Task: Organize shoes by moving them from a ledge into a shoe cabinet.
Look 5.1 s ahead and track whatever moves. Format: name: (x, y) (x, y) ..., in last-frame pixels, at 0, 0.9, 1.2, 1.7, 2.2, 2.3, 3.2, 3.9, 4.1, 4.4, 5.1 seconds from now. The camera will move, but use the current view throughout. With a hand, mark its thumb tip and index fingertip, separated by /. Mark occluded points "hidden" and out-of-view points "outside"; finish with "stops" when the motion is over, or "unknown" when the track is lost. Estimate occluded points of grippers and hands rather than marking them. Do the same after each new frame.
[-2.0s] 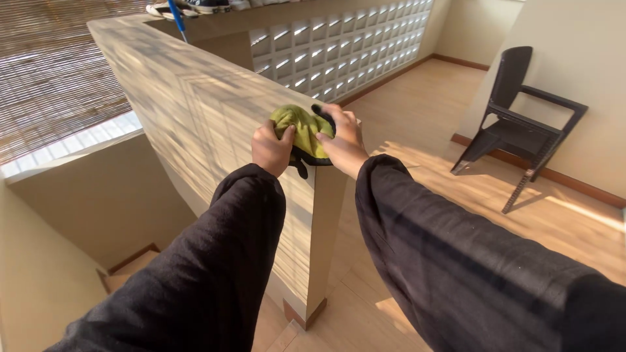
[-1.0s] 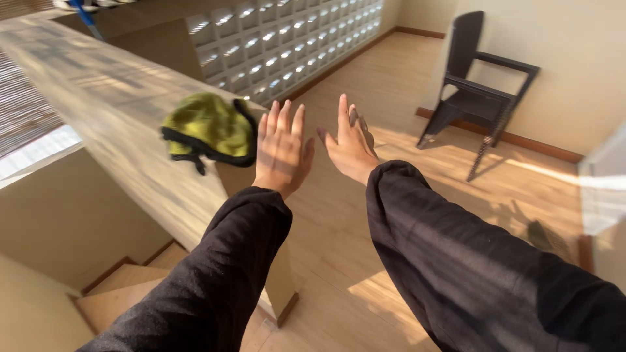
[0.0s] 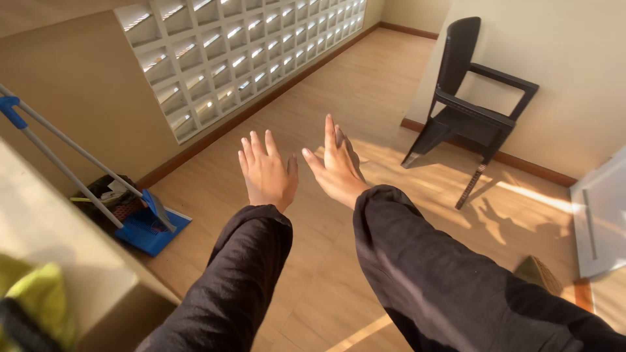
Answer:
cream and green sneaker: hidden hidden hidden outside outside outside outside outside outside (201, 35) (353, 168)
cream and green sneaker: hidden hidden hidden outside outside outside outside outside outside (213, 13) (311, 154)
left hand: (295, 156)/(267, 131) (246, 85)/(219, 78) (230, 72)/(204, 64) (209, 31)/(184, 19) outside outside outside outside (198, 3)/(197, 14) (216, 38)/(214, 49) (364, 165)/(351, 181)
right hand: (306, 153)/(332, 114) (264, 72)/(275, 45) (245, 62)/(252, 36) (220, 21)/outside outside outside outside outside outside/(212, 1) (221, 18)/(220, 30) (313, 145)/(312, 159)

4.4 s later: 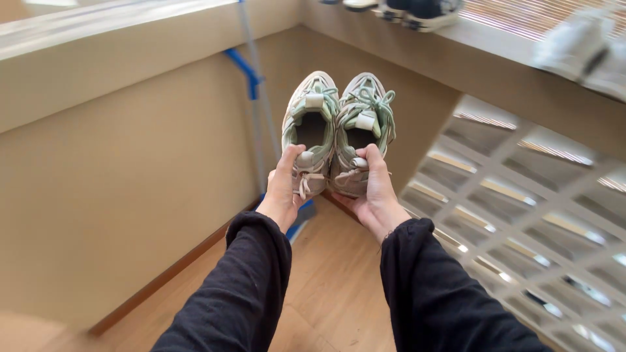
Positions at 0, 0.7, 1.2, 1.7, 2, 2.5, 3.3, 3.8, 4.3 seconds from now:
cream and green sneaker: (310, 130) outside outside outside outside outside outside outside hidden
cream and green sneaker: (362, 132) outside outside outside outside outside outside outside hidden
left hand: (299, 147)/(308, 155) outside outside outside outside outside outside outside unknown
right hand: (366, 146)/(356, 154) outside/(9, 316) outside outside outside outside outside outside unknown

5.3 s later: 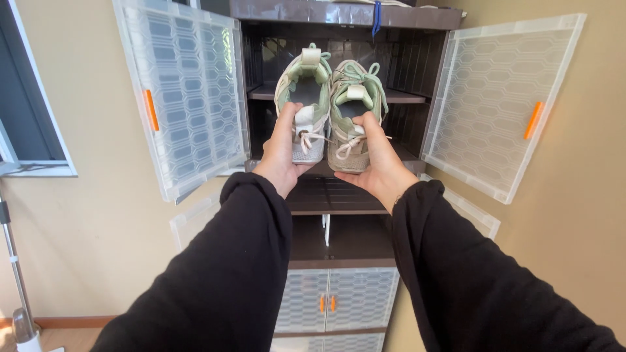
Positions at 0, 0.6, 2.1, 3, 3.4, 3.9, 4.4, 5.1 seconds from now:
cream and green sneaker: (304, 104) (309, 89) (305, 75) (299, 60) (299, 60) (299, 60) hidden hidden
cream and green sneaker: (354, 115) (356, 99) (339, 82) (337, 63) (337, 63) (337, 63) hidden hidden
left hand: (297, 105)/(309, 119) (300, 68)/(317, 92) (320, 96)/(282, 102) (308, 112)/(276, 92) (308, 150)/(288, 121) (292, 234)/(260, 205) outside unknown
right hand: (357, 115)/(341, 130) (368, 78)/(351, 103) (329, 107)/(353, 115) (330, 115)/(351, 91) (315, 151)/(327, 122) (295, 228)/(300, 189) outside outside

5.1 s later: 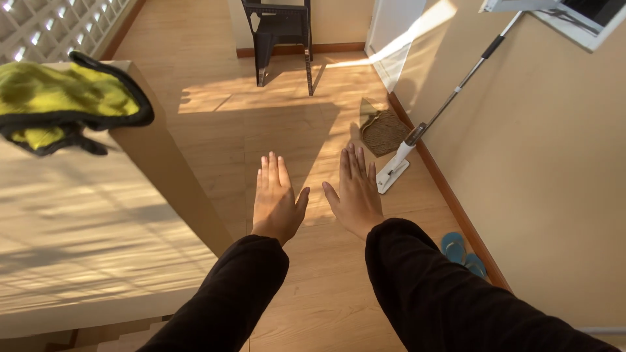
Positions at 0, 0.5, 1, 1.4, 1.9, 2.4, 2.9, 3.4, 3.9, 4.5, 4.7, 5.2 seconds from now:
left hand: (308, 187)/(279, 157) (296, 97)/(269, 78) (225, 64)/(194, 55) (170, 44)/(136, 36) (133, 19)/(99, 10) outside outside outside outside outside outside outside
right hand: (324, 184)/(346, 149) (308, 99)/(317, 71) (240, 60)/(241, 35) (188, 37)/(185, 13) (148, 12)/outside outside outside outside outside outside outside outside

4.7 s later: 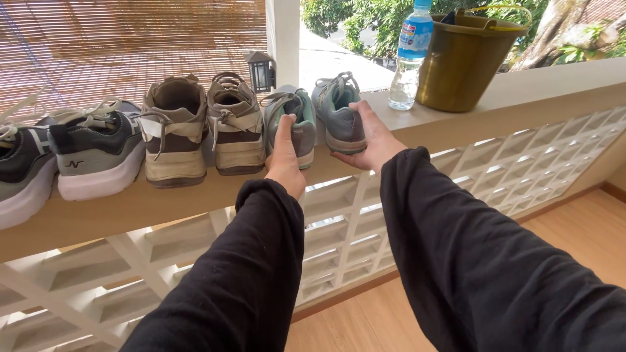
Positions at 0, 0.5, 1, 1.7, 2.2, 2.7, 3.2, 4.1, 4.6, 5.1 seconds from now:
gray sneaker with mint lining: (291, 125) (313, 132) (373, 300) hidden hidden hidden hidden hidden hidden hidden
gray sneaker with mint lining: (339, 114) (371, 141) outside outside hidden hidden hidden hidden hidden hidden
left hand: (293, 116)/(296, 124) (303, 147)/(307, 144) (337, 254)/(340, 241) outside unknown
right hand: (351, 103)/(343, 115) (375, 158)/(358, 162) (418, 251)/(399, 244) outside unknown

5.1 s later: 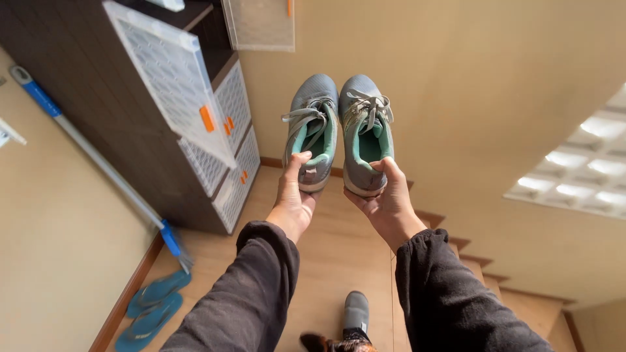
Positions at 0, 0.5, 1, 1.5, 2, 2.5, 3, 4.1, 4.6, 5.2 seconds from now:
gray sneaker with mint lining: (312, 131) (295, 58) (269, 20) outside outside outside outside outside outside outside
gray sneaker with mint lining: (366, 134) (335, 52) (301, 15) outside outside outside outside outside outside outside
left hand: (304, 155)/(307, 153) (296, 77)/(296, 79) (275, 40)/(273, 44) (255, 14)/(246, 21) outside outside outside outside outside outside
right hand: (380, 160)/(369, 165) (347, 74)/(335, 82) (314, 36)/(302, 46) (288, 7)/(274, 17) outside outside outside outside outside outside

